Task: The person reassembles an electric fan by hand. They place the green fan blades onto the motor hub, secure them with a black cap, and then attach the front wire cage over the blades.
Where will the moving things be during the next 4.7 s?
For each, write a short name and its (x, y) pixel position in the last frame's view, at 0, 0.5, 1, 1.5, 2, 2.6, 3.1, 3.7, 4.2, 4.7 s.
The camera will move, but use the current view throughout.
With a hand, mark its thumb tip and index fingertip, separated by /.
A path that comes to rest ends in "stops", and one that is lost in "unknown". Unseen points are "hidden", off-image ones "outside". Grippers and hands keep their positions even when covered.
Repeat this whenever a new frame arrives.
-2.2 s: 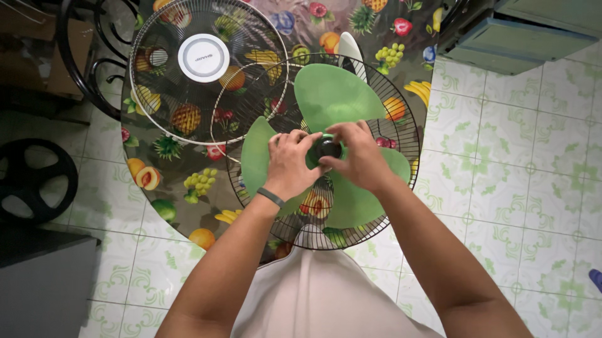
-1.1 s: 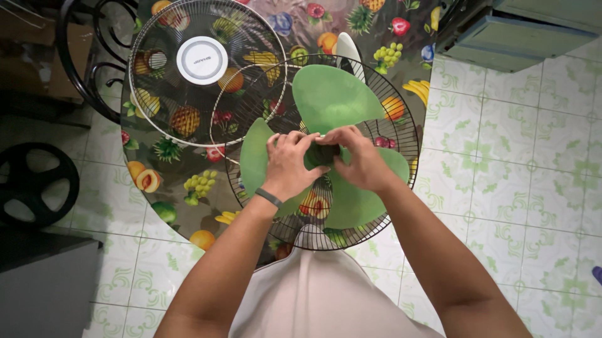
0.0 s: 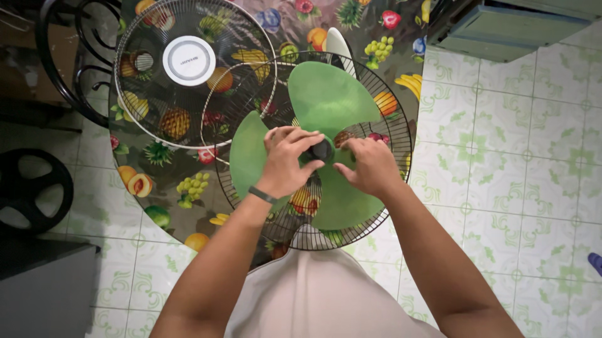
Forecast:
left hand: (324, 168)/(321, 138) (321, 169)/(305, 151) (320, 160)/(307, 139) (325, 159)/(310, 137) (328, 159)/(317, 142) (316, 160)/(335, 139) (331, 164)/(325, 138) (328, 159)/(316, 136) (325, 161)/(311, 148) (320, 160)/(321, 145)

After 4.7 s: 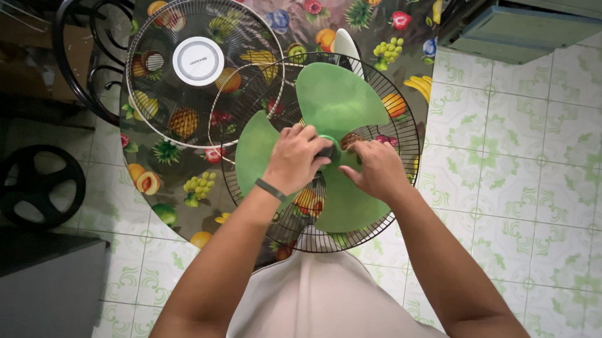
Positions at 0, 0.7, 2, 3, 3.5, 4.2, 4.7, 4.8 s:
left hand: (327, 162)/(328, 147) (328, 164)/(326, 141) (317, 159)/(333, 139) (322, 161)/(337, 143) (326, 161)/(330, 148) (333, 160)/(327, 146) (312, 161)/(307, 146) (293, 155)/(288, 139)
right hand: (342, 171)/(352, 152) (342, 170)/(350, 150) (342, 170)/(350, 151) (342, 170)/(349, 151) (342, 171)/(351, 153) (342, 171)/(351, 151) (349, 162)/(353, 140) (351, 160)/(355, 137)

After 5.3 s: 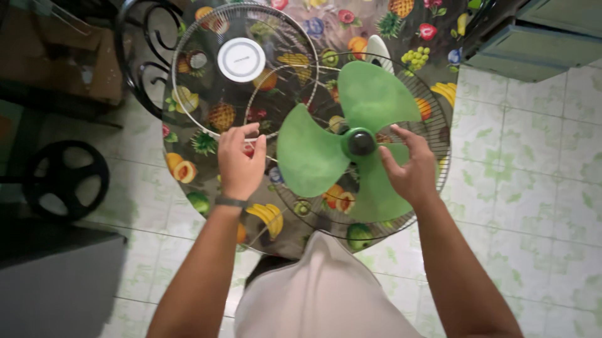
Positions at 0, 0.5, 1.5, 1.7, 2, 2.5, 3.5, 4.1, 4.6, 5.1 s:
front wire cage with white center badge: (243, 65) (243, 65) (243, 65) (243, 65) (243, 65) (243, 65) (250, 64) (254, 68) (241, 72) (210, 42)
left hand: (263, 138)/(257, 128) (224, 145)/(222, 136) (196, 139)/(195, 132) (191, 141)/(191, 134) (177, 129)/(177, 122) (174, 102)/(176, 96) (201, 65)/(192, 53) (213, 53)/(196, 54) (195, 47)/(186, 58) (155, 17)/(153, 28)
right hand: (382, 149)/(395, 127) (338, 168)/(351, 147) (282, 169)/(286, 148) (265, 176)/(269, 156) (233, 182)/(241, 163) (230, 160)/(238, 148) (291, 131)/(308, 133) (309, 128)/(302, 135) (301, 134)/(301, 137) (270, 111)/(270, 118)

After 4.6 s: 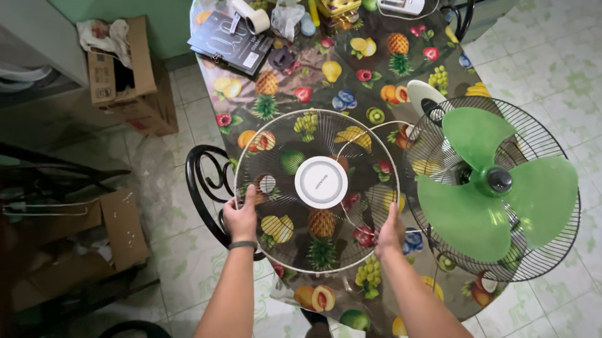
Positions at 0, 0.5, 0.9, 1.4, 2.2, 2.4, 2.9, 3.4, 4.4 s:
front wire cage with white center badge: (320, 184) (307, 179) (327, 182) (395, 194) (538, 213) (563, 209) (586, 210) (578, 214) (563, 186)
left hand: (252, 186)/(241, 200) (221, 186)/(213, 195) (235, 196)/(235, 210) (290, 207)/(273, 216) (413, 192)/(393, 195) (432, 194)/(413, 199) (447, 213)/(429, 217) (456, 225)/(428, 222) (468, 221)/(437, 224)
right hand: (396, 203)/(383, 204) (383, 204)/(380, 210) (414, 213)/(412, 212) (476, 227)/(473, 227) (598, 277)/(586, 268) outside outside outside (599, 208)/(600, 191)

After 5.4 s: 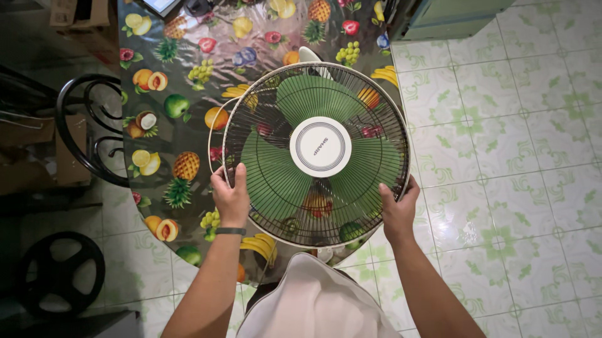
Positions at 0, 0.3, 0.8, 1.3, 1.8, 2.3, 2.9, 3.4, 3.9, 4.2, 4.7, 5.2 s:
left hand: (241, 167)/(229, 167) (249, 167)/(230, 165) (251, 170)/(226, 164) (256, 170)/(226, 163) (224, 184)/(229, 177) (225, 189)/(226, 183) (226, 183)/(230, 176) (226, 186)/(228, 183) (243, 208)/(251, 208) (247, 210)/(256, 209) (242, 204)/(250, 208) (234, 203)/(244, 198)
right hand: (383, 186)/(405, 176) (401, 184)/(406, 178) (405, 180)/(395, 176) (416, 165)/(394, 161) (417, 157)/(405, 158) (417, 158)/(406, 160) (417, 159)/(407, 160) (417, 159)/(407, 159) (415, 156)/(403, 156) (414, 156)/(402, 155) (412, 152)/(403, 159) (384, 190)/(380, 186)

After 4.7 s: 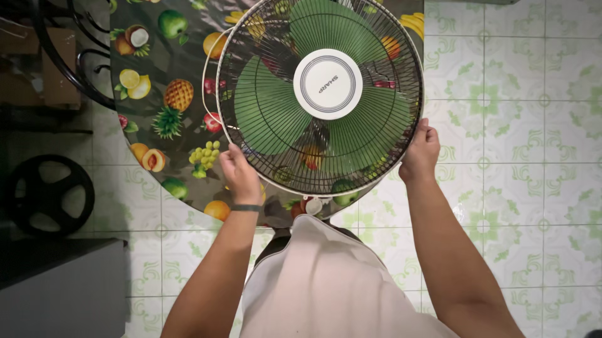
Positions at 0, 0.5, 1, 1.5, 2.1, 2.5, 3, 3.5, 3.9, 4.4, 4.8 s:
left hand: (232, 148)/(241, 153) (224, 146)/(236, 143) (253, 134)/(237, 132) (255, 136)/(238, 132) (258, 136)/(234, 128) (263, 140)/(234, 135) (250, 126)/(232, 122) (255, 114)/(228, 104) (256, 118)/(230, 110) (257, 122)/(229, 114) (255, 128)/(227, 120)
right hand: (427, 120)/(415, 126) (387, 156)/(384, 151) (385, 148)/(389, 145) (411, 135)/(409, 134) (420, 140)/(415, 131) (412, 125)/(419, 124) (411, 124)/(416, 123) (412, 122)/(418, 117) stops

